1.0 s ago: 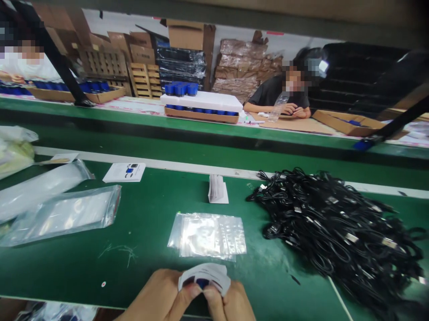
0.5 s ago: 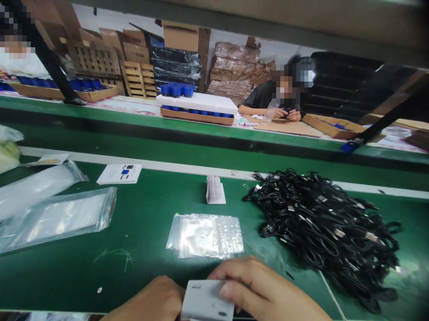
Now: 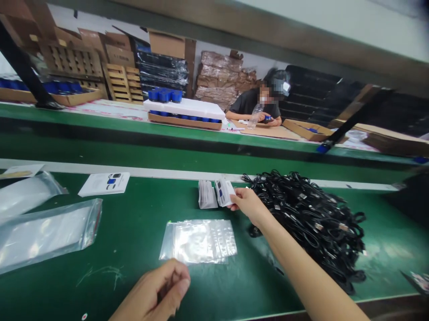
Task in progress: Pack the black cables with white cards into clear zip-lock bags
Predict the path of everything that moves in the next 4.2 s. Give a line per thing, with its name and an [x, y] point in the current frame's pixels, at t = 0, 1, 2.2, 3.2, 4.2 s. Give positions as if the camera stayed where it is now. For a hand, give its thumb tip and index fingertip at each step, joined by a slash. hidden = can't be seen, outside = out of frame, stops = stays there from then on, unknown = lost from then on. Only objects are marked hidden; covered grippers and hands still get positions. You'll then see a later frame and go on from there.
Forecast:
stack of white cards: [225, 193] [202, 196] stops
clear zip-lock bag: hidden hidden [197, 249] [192, 261] [174, 268]
left hand: [186, 264]/[185, 271] [186, 233]/[184, 215] [182, 261]/[176, 229] [198, 278]/[201, 307] [189, 279]/[188, 303]
right hand: [222, 192]/[222, 191] [220, 236]/[221, 229] [223, 231]/[221, 242] [191, 291]/[209, 269] [200, 281]/[188, 284]

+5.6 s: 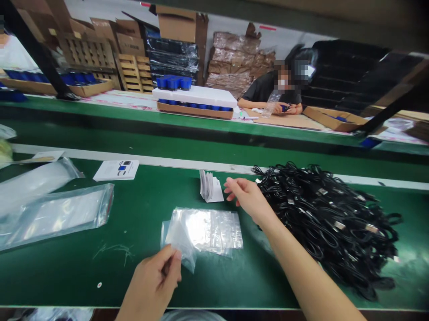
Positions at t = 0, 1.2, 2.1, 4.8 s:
clear zip-lock bag: [178, 243] [176, 229] [169, 226] [176, 250]
white printed card: hidden [188, 271] [204, 258] [175, 244]
left hand: [181, 251]/[175, 279] [171, 239]/[174, 257] [165, 235]/[163, 259] [190, 257]/[188, 276]
right hand: [224, 178]/[224, 188] [202, 267]/[203, 285] [209, 266]/[201, 265] [242, 207]/[242, 211]

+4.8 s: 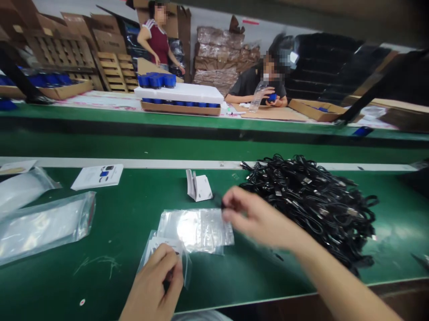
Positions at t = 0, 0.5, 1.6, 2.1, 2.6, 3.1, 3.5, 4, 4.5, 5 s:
clear zip-lock bag: [164, 256] [166, 255] [175, 251] [181, 257] [182, 261] [186, 265] [178, 258] [182, 285] [179, 292] [187, 283]
white printed card: [163, 250] [163, 249] [173, 246] [174, 257] [174, 259] [177, 261] [170, 258] [180, 289] [177, 296] [186, 290]
coiled black cable: [221, 203] [185, 271] [183, 260] [181, 263] [181, 262] [183, 269] [176, 264] [186, 286] [181, 294] [189, 285]
left hand: [179, 261]/[177, 281] [176, 272]/[182, 274] [183, 280]/[192, 295] [167, 243]/[173, 253] [164, 248]/[174, 250] [169, 255]/[178, 256] [172, 256]/[174, 248] [181, 262]/[184, 268] [172, 261]/[174, 271] [174, 260]/[173, 274]
right hand: [228, 205]/[229, 209] [197, 276]/[184, 273] [192, 270]/[195, 281] [208, 263]/[211, 258] [208, 257]/[213, 274] [197, 271]/[200, 271] [203, 259]/[206, 243] [199, 261]/[200, 273] [201, 262]/[198, 273] [198, 263]/[196, 270]

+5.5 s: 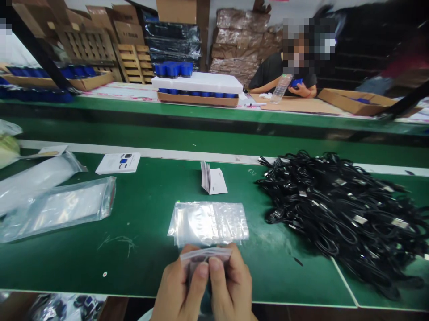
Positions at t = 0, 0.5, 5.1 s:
left hand: [209, 265]/[219, 258] [200, 259]/[215, 261] [222, 285]/[224, 281]
right hand: [211, 259]/[208, 267] [216, 257]/[204, 260] [187, 305]/[185, 285]

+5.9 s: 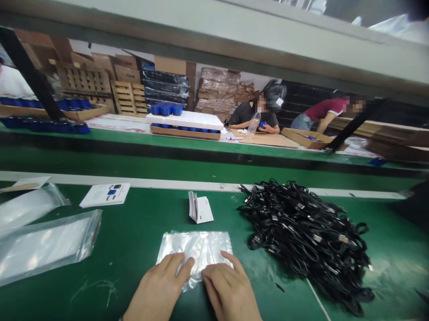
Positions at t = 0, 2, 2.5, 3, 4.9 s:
clear zip-lock bag: [193, 265] [198, 267] [195, 253] [189, 261] [191, 245]
white printed card: hidden hidden hidden [200, 208] [207, 269]
right hand: [211, 271]/[201, 279] [199, 277]/[206, 301] [203, 266]/[205, 270] [196, 200]/[197, 206] [205, 278]/[203, 276]

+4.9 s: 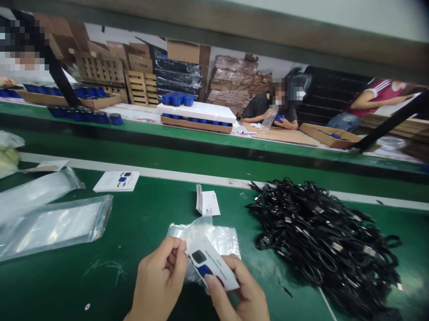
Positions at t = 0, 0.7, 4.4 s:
right hand: [210, 274]/[207, 273] [214, 275]/[212, 276] [345, 262]/[338, 256]

